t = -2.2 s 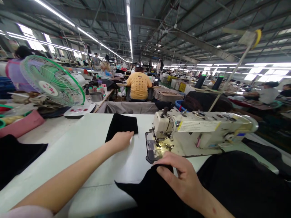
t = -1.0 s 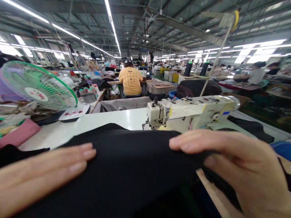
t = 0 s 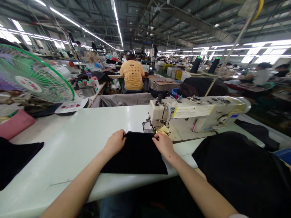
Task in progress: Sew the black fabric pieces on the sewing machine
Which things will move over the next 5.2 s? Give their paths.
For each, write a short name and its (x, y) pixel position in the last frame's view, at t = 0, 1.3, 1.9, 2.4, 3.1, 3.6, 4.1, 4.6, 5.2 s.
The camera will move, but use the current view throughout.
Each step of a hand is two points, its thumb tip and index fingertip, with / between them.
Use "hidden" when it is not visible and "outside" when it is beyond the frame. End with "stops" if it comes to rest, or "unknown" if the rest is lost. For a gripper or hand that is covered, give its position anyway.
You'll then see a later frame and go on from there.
black fabric piece: (135, 154) (150, 164) (149, 165) (159, 160) (138, 170) (144, 165) (143, 159) (143, 149) (139, 126)
left hand: (125, 138)/(125, 138) (128, 141)/(128, 142) (129, 142)/(126, 144) (128, 141)/(118, 145) (143, 128)/(144, 129) (150, 133)/(151, 133) (151, 131)/(152, 127) (157, 177)/(165, 172) (153, 143)/(157, 142)
right hand: (154, 139)/(154, 142) (180, 144)/(180, 141) (180, 144)/(180, 142) (180, 141)/(180, 140) (164, 177)/(163, 182) (170, 175)/(165, 178) (169, 173)/(163, 173) (169, 173)/(161, 168) (159, 142)/(156, 141)

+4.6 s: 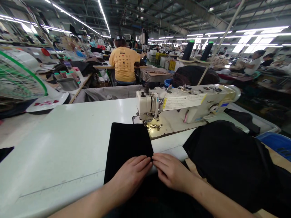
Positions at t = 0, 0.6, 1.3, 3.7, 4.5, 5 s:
black fabric piece: (127, 147) (124, 121) (109, 111) (105, 113) stops
black fabric piece: hidden hidden (222, 151) (289, 145) (198, 159) (142, 94)
left hand: (146, 173)/(155, 167) (142, 138)/(146, 136) (127, 121)/(127, 115) unknown
right hand: (159, 168)/(150, 164) (149, 136)/(146, 136) (209, 161)/(207, 157) outside (239, 129)/(226, 117) (280, 91)/(246, 90)

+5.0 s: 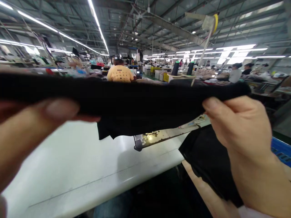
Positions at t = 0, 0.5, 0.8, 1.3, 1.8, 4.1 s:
black fabric piece: (141, 106) (134, 165) (131, 157) (135, 162) (139, 166) (116, 160)
right hand: (202, 102)/(194, 101) (164, 172)/(163, 174) (148, 141)/(151, 144) (153, 142)/(149, 141) (160, 140)/(158, 139) (155, 168)/(152, 168)

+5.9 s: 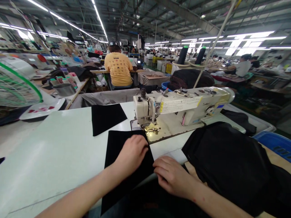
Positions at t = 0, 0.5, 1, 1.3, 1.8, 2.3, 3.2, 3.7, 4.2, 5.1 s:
black fabric piece: (125, 163) (125, 138) (122, 123) (119, 121) (104, 120) stops
black fabric piece: hidden hidden hidden hidden (217, 152) (229, 151) (162, 158) (146, 204) (137, 169) (141, 164)
left hand: (145, 150)/(148, 149) (143, 157)/(150, 154) (138, 135)/(144, 134) (134, 129)/(136, 123) (122, 128)/(124, 124) (148, 154)/(158, 147) (146, 135)/(143, 138) unknown
right hand: (159, 175)/(154, 176) (153, 155)/(147, 154) (148, 137)/(144, 136) (164, 152)/(158, 146) (217, 172)/(219, 176) (263, 143)/(261, 144) (192, 135)/(192, 142) (256, 217)/(259, 207) (163, 157)/(167, 166) (167, 145)/(165, 142)

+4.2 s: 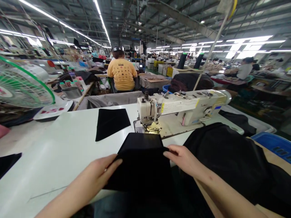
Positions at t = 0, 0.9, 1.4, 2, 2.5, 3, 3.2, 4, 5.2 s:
black fabric piece: (141, 162) (143, 158) (145, 158) (145, 156) (145, 154) (129, 159) (119, 169) (132, 160) (128, 127)
left hand: (121, 162)/(114, 165) (126, 145)/(127, 143) (120, 138)/(120, 138) (122, 136)/(119, 138) (124, 140)/(114, 137) (109, 134)/(98, 139) (126, 128)/(122, 129) (143, 130)/(143, 128) (142, 140)/(147, 139)
right hand: (164, 152)/(168, 160) (168, 141)/(166, 139) (171, 138)/(170, 136) (172, 139)/(173, 138) (172, 135)/(173, 137) (163, 155)/(166, 151) (152, 179)/(152, 182) (159, 167)/(154, 169) (150, 139)/(148, 140)

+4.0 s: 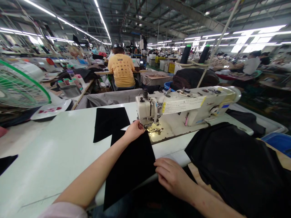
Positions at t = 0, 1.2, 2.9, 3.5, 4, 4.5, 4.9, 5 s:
black fabric piece: (130, 165) (127, 129) (111, 121) stops
black fabric piece: hidden hidden (247, 146) (212, 185) (233, 177) (157, 97) (137, 181) (137, 180)
left hand: (143, 130)/(143, 128) (142, 142)/(147, 140) unknown
right hand: (160, 173)/(154, 175) (150, 140)/(148, 142) (272, 152)/(274, 153) (244, 167)/(209, 158) (263, 137)/(258, 127) unknown

